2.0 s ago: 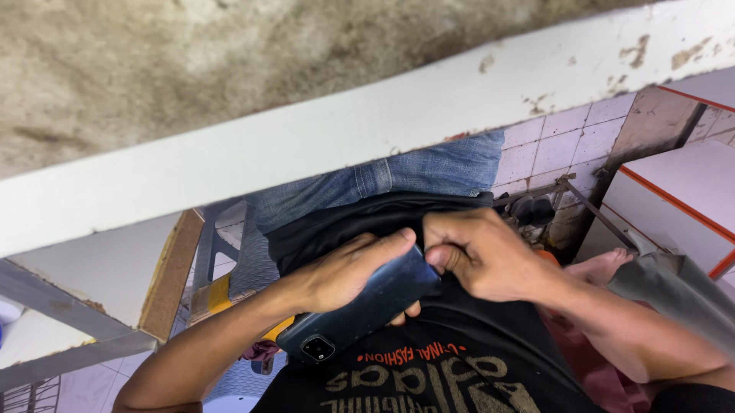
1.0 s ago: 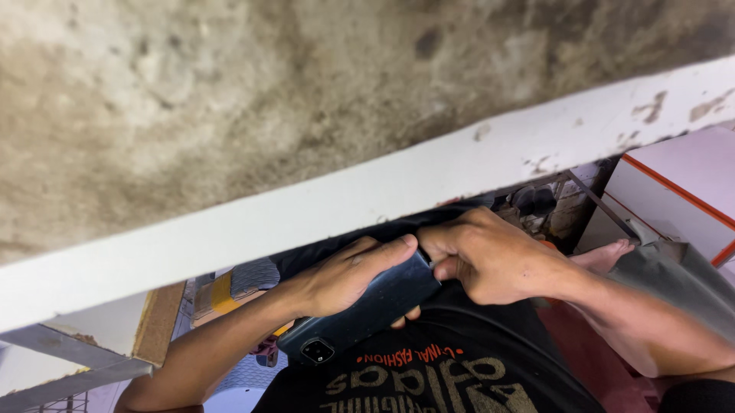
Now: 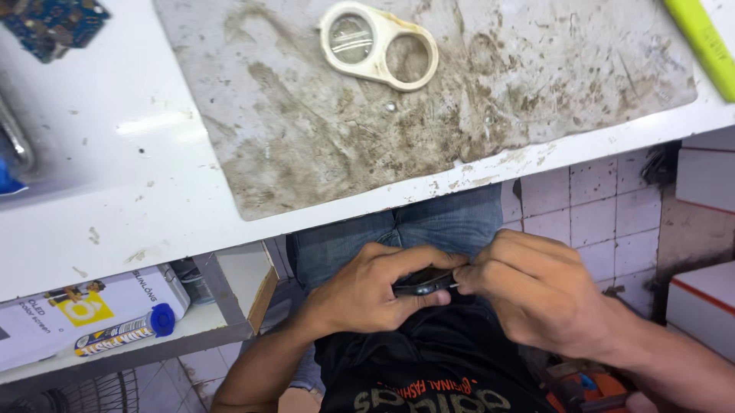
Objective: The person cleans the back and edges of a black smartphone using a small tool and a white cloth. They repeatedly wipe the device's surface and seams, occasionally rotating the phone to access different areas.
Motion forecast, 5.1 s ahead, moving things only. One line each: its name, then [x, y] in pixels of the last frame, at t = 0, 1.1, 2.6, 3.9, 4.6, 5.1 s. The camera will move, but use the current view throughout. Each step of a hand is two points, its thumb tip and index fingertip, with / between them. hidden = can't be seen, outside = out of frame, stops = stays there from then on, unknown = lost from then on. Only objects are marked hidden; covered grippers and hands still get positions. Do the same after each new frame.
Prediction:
dark blue-black smartphone: [423, 285] [424, 247] [385, 285] [382, 275] stops
small thin metal pry blade: [456, 283] [441, 237] [444, 258] [449, 268] [452, 272] [452, 275]
left hand: [447, 304]/[457, 268] [430, 245]/[415, 217] [444, 263]/[414, 240] [430, 235]/[412, 243] stops
right hand: [480, 281]/[471, 280] [465, 241]/[464, 238] [456, 264]/[457, 264] [483, 275]/[461, 266] [481, 281]/[464, 272] [475, 282]/[462, 274]

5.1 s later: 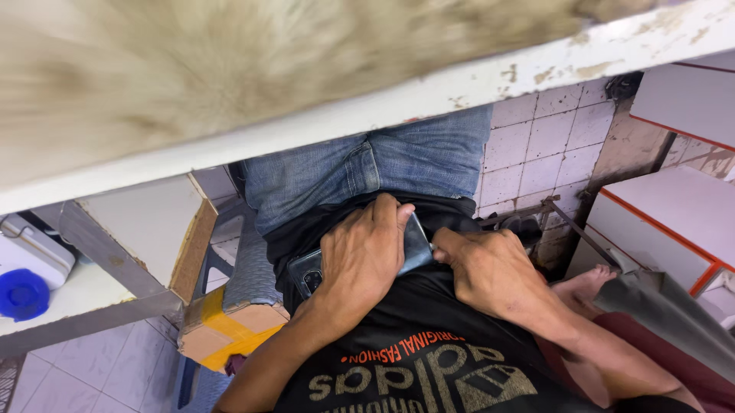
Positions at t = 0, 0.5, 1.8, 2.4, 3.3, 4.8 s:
dark blue-black smartphone: [359, 257] [376, 292] [367, 280] [364, 280] outside hidden
small thin metal pry blade: [433, 249] [437, 246] [433, 237] [433, 242] outside hidden
left hand: [409, 205]/[389, 214] [415, 234]/[443, 261] [394, 199]/[442, 253] [392, 202]/[432, 257] unknown
right hand: [458, 254]/[444, 247] [459, 254]/[460, 249] [469, 243]/[444, 237] [470, 251]/[445, 243] outside unknown

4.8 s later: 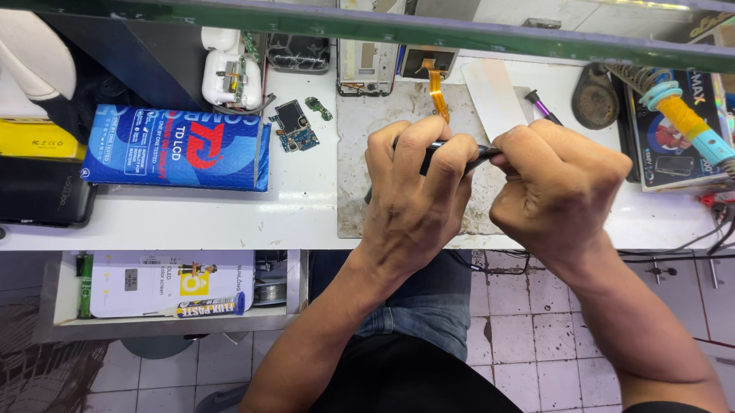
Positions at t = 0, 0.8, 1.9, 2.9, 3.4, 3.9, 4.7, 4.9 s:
dark blue-black smartphone: [442, 156] [437, 156] [469, 149] [453, 151] [441, 147] [436, 156] [432, 258] [438, 249]
small thin metal pry blade: [494, 151] [485, 161] [541, 152] [498, 157] [489, 152] [496, 144] [460, 193] [462, 187]
left hand: [466, 166]/[469, 146] [470, 175]/[478, 143] [493, 171]/[502, 136] [479, 168]/[492, 136] [470, 166]/[493, 111] [469, 176]/[454, 129] [391, 178]/[457, 180] [398, 174]/[469, 188]
right hand: [521, 156]/[510, 159] [514, 170]/[503, 156] [546, 148]/[546, 147] [523, 172]/[523, 163] [514, 166]/[508, 160] [505, 145]/[503, 141] [467, 197]/[463, 199] [466, 190]/[459, 186]

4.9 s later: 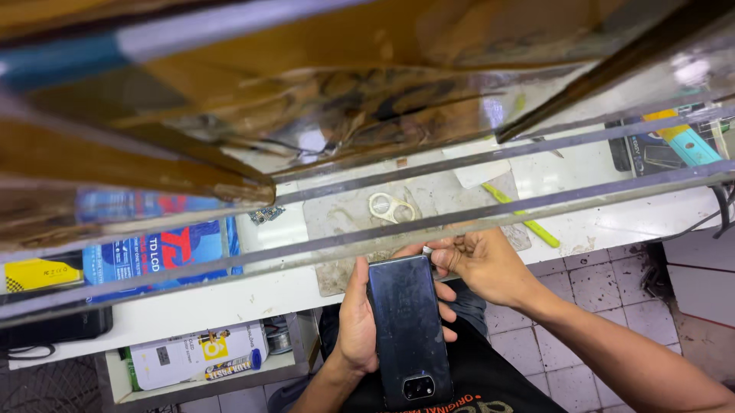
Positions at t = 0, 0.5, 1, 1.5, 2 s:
left hand: [355, 258]/[431, 255] [355, 254]/[426, 265] [350, 255]/[412, 244] [348, 256]/[411, 245] [349, 254]/[431, 268]
right hand: [431, 254]/[425, 249] [423, 246]/[424, 247] [422, 254]/[419, 254] [420, 262]/[433, 269] [440, 259]/[440, 261]

